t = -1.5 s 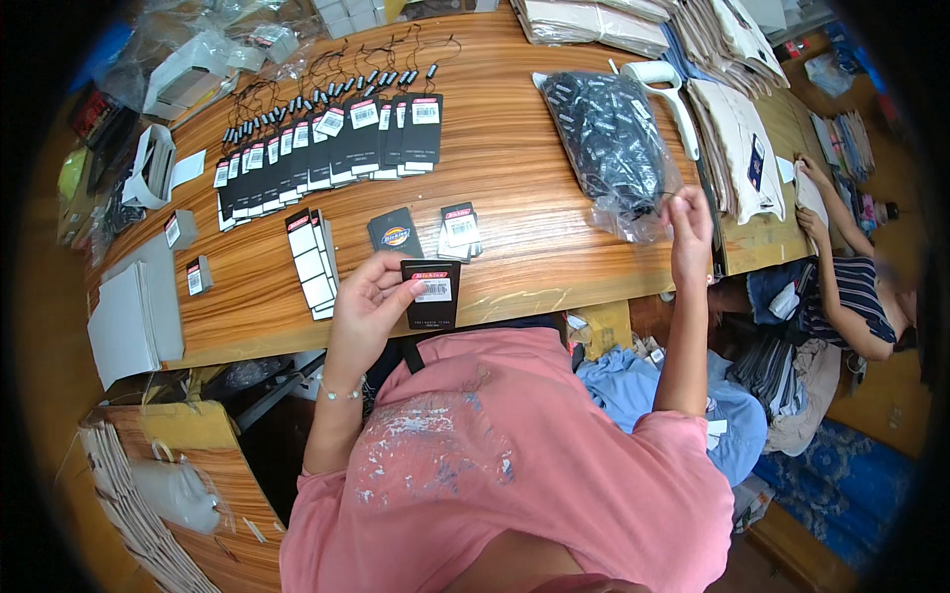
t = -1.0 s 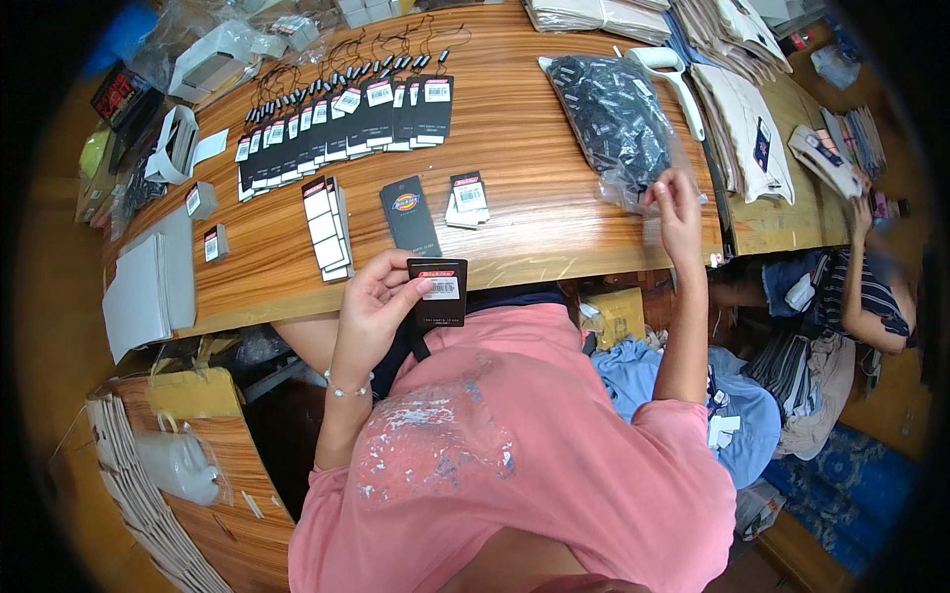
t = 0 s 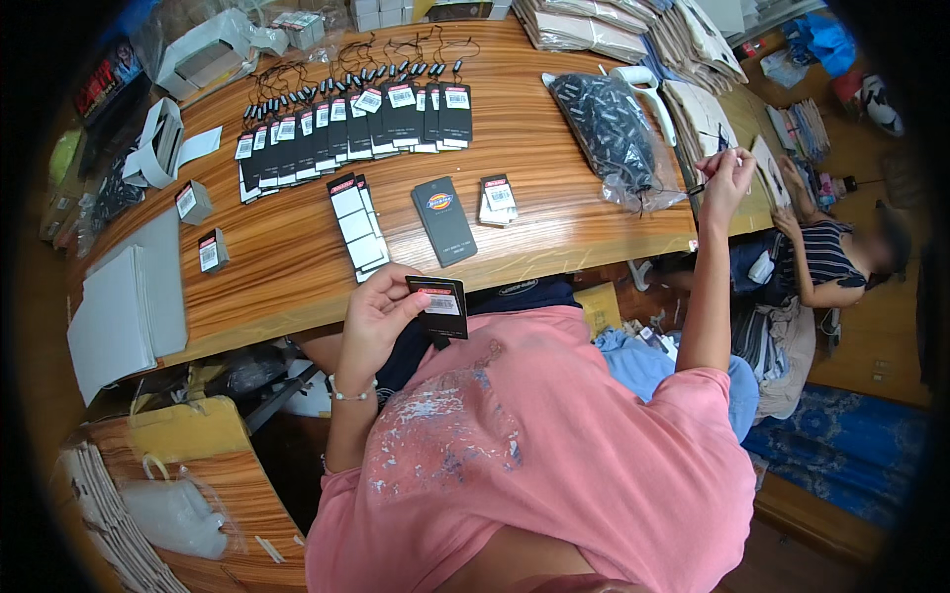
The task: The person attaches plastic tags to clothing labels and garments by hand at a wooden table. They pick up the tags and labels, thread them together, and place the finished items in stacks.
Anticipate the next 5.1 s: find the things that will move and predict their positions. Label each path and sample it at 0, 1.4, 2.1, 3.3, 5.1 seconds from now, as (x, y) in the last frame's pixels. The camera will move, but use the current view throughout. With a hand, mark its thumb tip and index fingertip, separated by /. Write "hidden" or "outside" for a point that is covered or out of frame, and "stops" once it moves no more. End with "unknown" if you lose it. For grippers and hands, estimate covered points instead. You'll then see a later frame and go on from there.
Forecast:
black hang tag with barcode label: (439, 307) (541, 245) (396, 126) (408, 150) (437, 204)
black string with plastic seal: (695, 188) (529, 196) hidden (458, 121) (423, 121)
left hand: (425, 299)/(424, 286) (335, 307)/(327, 311) (310, 323)/(302, 297) (371, 155)/(373, 137) (426, 198)/(431, 182)
right hand: (730, 150)/(728, 152) (534, 179)/(556, 182) (387, 85)/(388, 100) (531, 42)/(513, 41) (457, 65)/(442, 59)

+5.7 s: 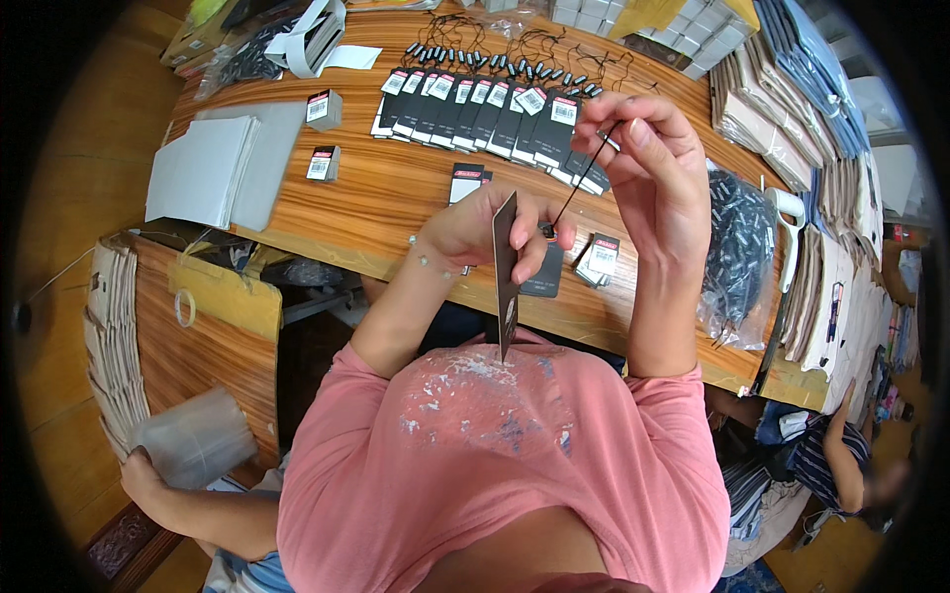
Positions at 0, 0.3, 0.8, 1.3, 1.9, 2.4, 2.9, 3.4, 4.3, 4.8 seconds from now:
black hang tag with barcode label: (506, 273) (563, 251) (548, 185) (523, 141) (531, 147) (533, 135) (525, 143) (522, 131) (507, 141) (523, 127)
black string with plastic seal: (572, 197) (594, 158) (639, 136) (550, 185) (543, 197) (549, 191) (546, 197) (541, 190) (533, 184) (533, 191)
left hand: (511, 238)/(509, 240) (548, 214)/(568, 207) (537, 183)/(541, 157) (515, 146)/(497, 108) (524, 152)/(514, 116) (525, 159)/(524, 120) (521, 154)/(525, 122) (517, 148)/(515, 121) (499, 137)/(495, 111) (511, 145)/(520, 120)
right hand: (640, 126)/(623, 104) (650, 91)/(634, 69) (695, 137)/(696, 107) (579, 154)/(580, 138) (556, 137)/(563, 131) (557, 142)/(564, 135) (549, 144)/(559, 137) (545, 132)/(549, 128) (532, 133)/(540, 127) (541, 129)/(537, 131)

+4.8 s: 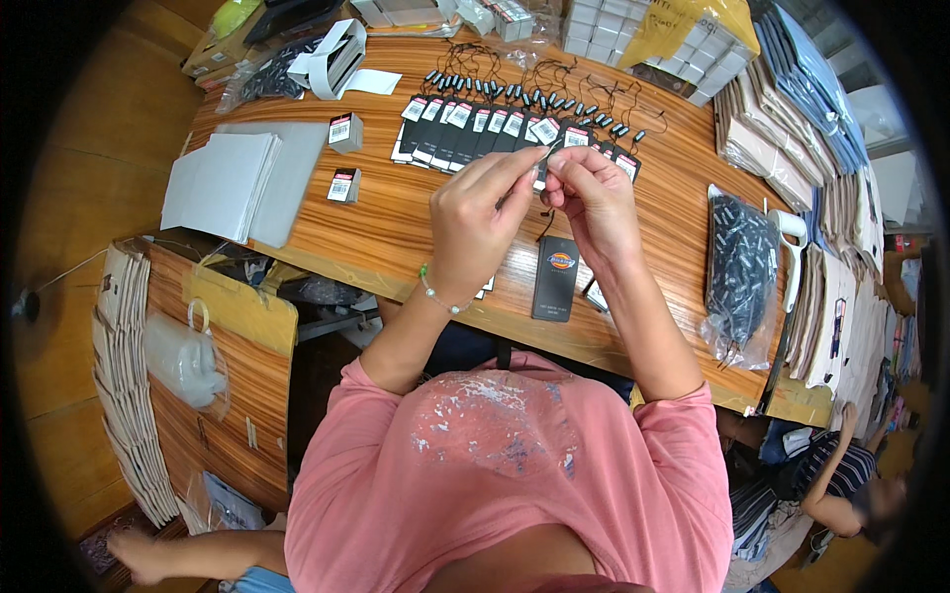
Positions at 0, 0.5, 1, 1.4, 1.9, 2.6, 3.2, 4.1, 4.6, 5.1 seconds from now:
black hang tag with barcode label: (540, 159) (537, 162) (539, 190) (557, 187) (514, 158) (555, 210) (559, 220) (544, 241) (554, 261) (521, 269)
black string with plastic seal: (548, 219) (546, 218) (552, 212) (552, 214) (563, 214) (578, 214) (570, 199) (560, 203) (554, 205) (556, 211)
narrow black and white label: (480, 279) (480, 279) (480, 279) (480, 279) (480, 279) (480, 250) (479, 235) (527, 209) (539, 210) (487, 144)
left hand: (529, 175)/(537, 152) (524, 175)/(531, 153) (542, 193)/(544, 172) (543, 200)/(551, 180) (533, 213)/(556, 204) (543, 229)/(563, 215) (478, 214)/(467, 189) (526, 220)/(518, 199) (535, 220)/(535, 204) (539, 221)/(554, 204)
right hand: (556, 161)/(552, 162) (550, 168)/(549, 165) (567, 179)/(577, 156) (571, 189)/(581, 154) (570, 180)/(562, 180) (644, 133)/(630, 127) (599, 172)/(598, 161) (557, 208)/(563, 188) (565, 203)/(571, 189) (583, 194)/(571, 191)

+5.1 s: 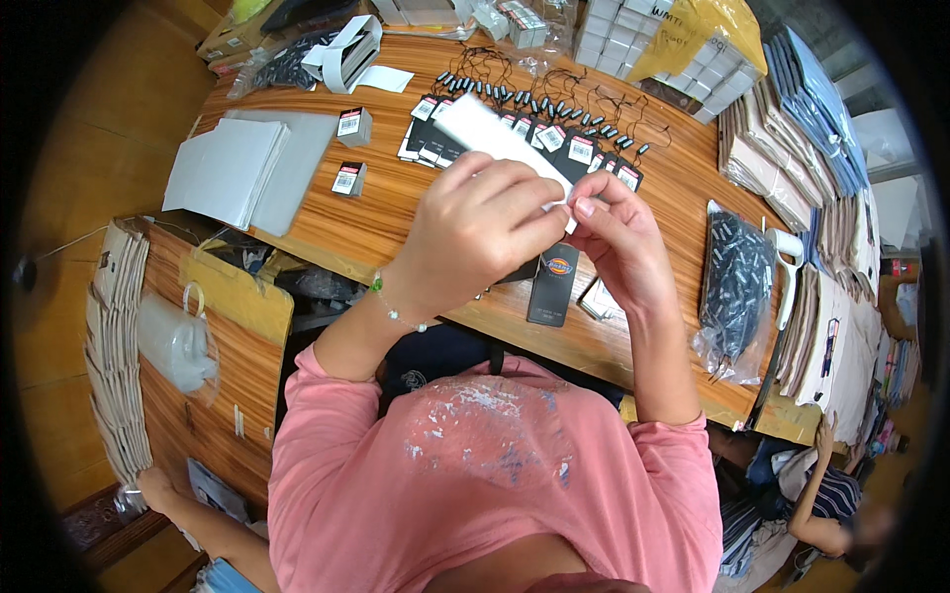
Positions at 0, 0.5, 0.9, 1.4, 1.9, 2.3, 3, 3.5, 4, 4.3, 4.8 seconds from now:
black hang tag with barcode label: (521, 268) (534, 235) (556, 249) (601, 193) (557, 217) (554, 239) (570, 283) (558, 250) (548, 235) (559, 270) (568, 278)
black string with plastic seal: (560, 214) (562, 221) (593, 195) (576, 206) (531, 183) (527, 173) (550, 202) (544, 190) (556, 200) (555, 203) (558, 208)
narrow black and white label: (497, 144) (532, 194) (572, 225) (593, 192) (552, 221) (542, 253) (561, 280) (555, 251) (543, 236) (553, 266) (566, 261)
left hand: (543, 222)/(558, 207) (528, 200)/(533, 187) (557, 245)/(542, 204) (584, 223)/(577, 188) (548, 201)/(531, 158) (548, 196)/(533, 150) (539, 219)/(539, 192) (535, 202)/(546, 167) (546, 212)/(551, 181) stops
right hand: (587, 199)/(575, 196) (644, 166)/(640, 159) (665, 155)/(664, 136) (707, 169)/(695, 142) (705, 185)/(699, 168) (659, 184)/(651, 167) (608, 193)/(596, 182) (577, 204)/(586, 182) (579, 217)/(606, 207) (580, 220)/(605, 206) (581, 231)/(591, 214)

